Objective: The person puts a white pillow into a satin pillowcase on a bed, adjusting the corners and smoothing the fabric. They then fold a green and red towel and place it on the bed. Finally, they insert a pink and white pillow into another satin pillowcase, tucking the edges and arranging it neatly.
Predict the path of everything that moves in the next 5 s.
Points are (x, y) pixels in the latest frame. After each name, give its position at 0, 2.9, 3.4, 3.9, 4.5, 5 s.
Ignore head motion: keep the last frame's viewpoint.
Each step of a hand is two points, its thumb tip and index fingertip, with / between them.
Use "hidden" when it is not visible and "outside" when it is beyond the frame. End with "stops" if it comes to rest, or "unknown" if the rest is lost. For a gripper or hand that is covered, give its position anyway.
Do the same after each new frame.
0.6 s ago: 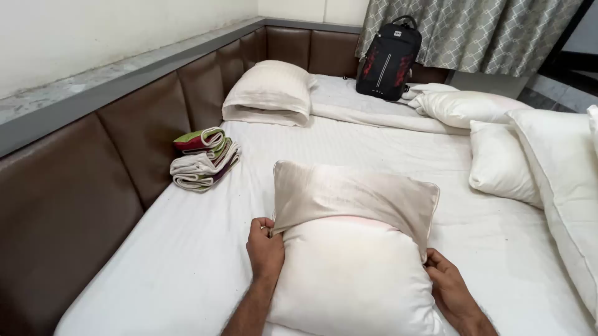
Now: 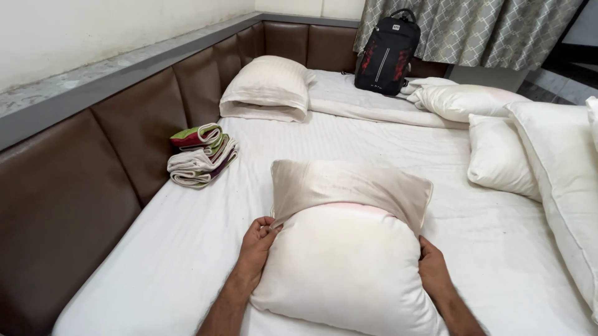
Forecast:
white pillow: (342, 259) (363, 250) (362, 251) (361, 250) (363, 255) (362, 256)
left hand: (280, 228)/(276, 221) (278, 239)/(277, 242) (279, 238)/(276, 239) (282, 239)/(285, 245) (278, 251)/(278, 242) (281, 251)/(281, 243)

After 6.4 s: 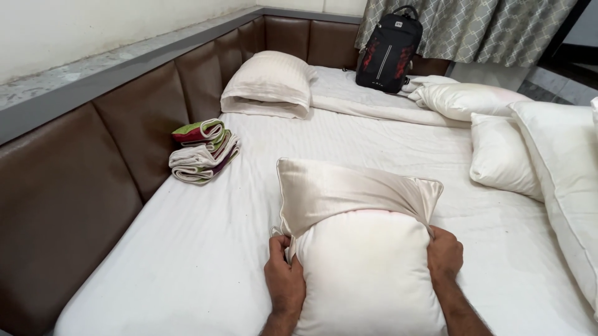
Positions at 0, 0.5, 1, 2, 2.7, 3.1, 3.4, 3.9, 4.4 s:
white pillow: (364, 266) (365, 263) (362, 257) (354, 265) (360, 272) (357, 278) (357, 280) (360, 277) (366, 280)
beige satin pillowcase: (355, 191) (357, 188) (365, 187) (359, 196) (351, 205) (350, 207) (350, 208) (349, 206) (354, 208)
left hand: (293, 255)/(290, 242) (292, 255)/(294, 249) (289, 227)/(296, 214) (290, 237)/(291, 220) (319, 246)/(305, 256) (293, 256)/(290, 251) (285, 260)/(275, 259) (289, 256)/(279, 258) (289, 255)/(281, 257)
right hand: (432, 234)/(426, 228) (430, 217)/(433, 209) (417, 222)/(427, 232) (395, 237)/(408, 239) (409, 237)/(417, 240) (426, 248)/(425, 241) (428, 253)/(438, 235) (430, 255)/(433, 248) (426, 254)/(425, 245)

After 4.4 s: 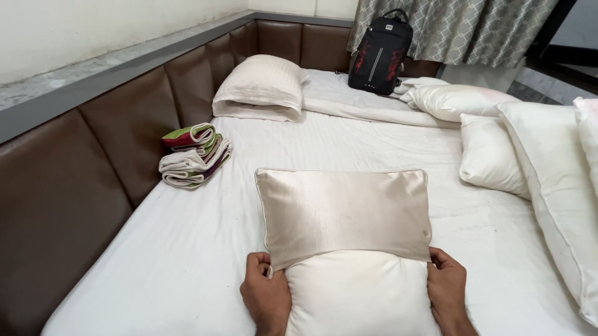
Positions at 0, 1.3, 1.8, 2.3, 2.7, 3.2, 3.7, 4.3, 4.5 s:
white pillow: (357, 285) (344, 235) (343, 244) (341, 249) (344, 247) (348, 248) (351, 252) (353, 243) (353, 241)
beige satin pillowcase: (344, 212) (341, 178) (342, 183) (340, 189) (351, 190) (349, 187) (343, 193) (353, 183) (358, 181)
left hand: (279, 261)/(270, 264) (282, 208)/(280, 213) (284, 220)/(281, 217) (282, 228)/(283, 228) (276, 223)/(276, 228) (284, 233)/(288, 236) (301, 254)/(291, 241) (285, 231)/(282, 239) (286, 228)/(282, 240)
right hand: (416, 257)/(415, 248) (408, 219)/(406, 220) (406, 223)/(398, 219) (404, 231)/(402, 244) (414, 257)/(404, 248) (404, 244)/(411, 250) (403, 243)/(414, 257) (414, 265)/(409, 253) (410, 272)/(409, 251)

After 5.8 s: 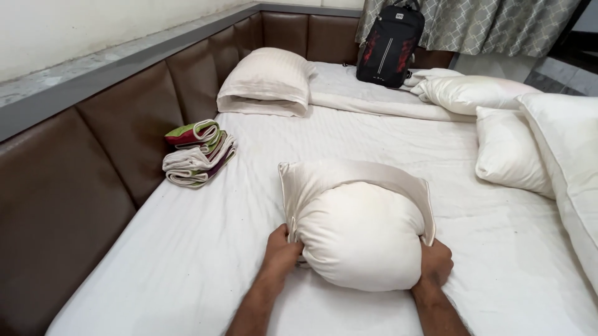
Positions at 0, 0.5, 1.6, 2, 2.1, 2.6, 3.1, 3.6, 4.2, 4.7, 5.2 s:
beige satin pillowcase: (355, 174) (366, 175) (364, 174) (367, 174) (367, 174) (368, 174) (362, 174) (364, 173) (361, 170) (355, 171) (352, 169)
left hand: (306, 240)/(301, 227) (295, 224)/(290, 237) (303, 238)/(289, 226) (304, 247)/(301, 235) (306, 248)/(302, 240) (306, 254)/(298, 235) (301, 252)/(298, 248) (313, 273)/(304, 243) (303, 264)/(300, 241) (301, 259)/(298, 251) (317, 241)/(303, 237)
right hand: (414, 241)/(419, 248) (420, 262)/(419, 256) (418, 237)/(423, 255) (422, 251)/(429, 252) (424, 258)/(437, 254) (428, 272)/(429, 253) (432, 279)/(428, 257) (431, 265)/(422, 245) (434, 267)/(429, 250) (418, 259)/(425, 247) (422, 272)/(422, 261)

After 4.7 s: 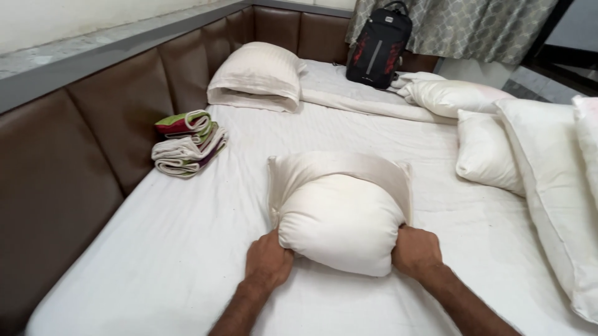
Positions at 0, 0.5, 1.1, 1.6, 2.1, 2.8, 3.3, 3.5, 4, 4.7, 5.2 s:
white pillow: (340, 218) (343, 218) (343, 218) (343, 216) (345, 220) (343, 217) (343, 211) (349, 207) (341, 220) (344, 224) (336, 234)
beige satin pillowcase: (340, 165) (337, 164) (345, 166) (346, 165) (343, 167) (346, 163) (345, 157) (350, 157) (346, 164) (343, 166) (348, 172)
left hand: (287, 247)/(284, 240) (303, 230)/(289, 227) (307, 227)/(292, 223) (288, 252)/(281, 229) (300, 240)/(289, 241) (290, 228)/(284, 233) (291, 224)/(278, 201) (293, 213)/(309, 188) (297, 185)/(289, 190) (296, 183)/(298, 185) (319, 198)/(302, 203)
right hand: (396, 249)/(403, 239) (399, 261)/(400, 251) (394, 260)/(397, 246) (382, 245)/(400, 237) (386, 256)/(401, 244) (392, 272)/(401, 240) (399, 247)/(402, 226) (395, 233)/(403, 208) (393, 215)/(391, 226) (397, 198)/(395, 199) (371, 208)/(381, 214)

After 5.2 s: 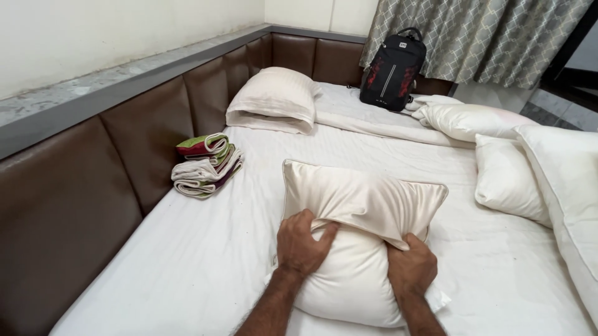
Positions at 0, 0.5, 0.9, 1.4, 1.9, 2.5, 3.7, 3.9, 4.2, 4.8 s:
white pillow: (349, 263) (357, 224) (358, 230) (361, 234) (365, 228) (365, 225) (363, 231) (360, 231) (363, 233) (366, 231)
beige satin pillowcase: (363, 199) (367, 165) (363, 176) (367, 181) (367, 177) (365, 172) (370, 183) stops
left hand: (332, 225)/(316, 230) (319, 183)/(319, 189) (326, 201)/(321, 196) (313, 243)/(312, 226) (313, 244)/(300, 220) (323, 241)/(314, 224) (317, 232)/(310, 234) (318, 235)/(310, 235) (316, 228)/(310, 232) (315, 233)/(307, 232)
right hand: (387, 236)/(397, 243) (407, 198)/(410, 210) (399, 219)/(403, 217) (416, 264)/(415, 246) (429, 278)/(430, 239) (405, 270)/(412, 240) (412, 258)/(414, 256) (410, 258)/(417, 260) (417, 276)/(421, 273) (389, 286)/(403, 287)

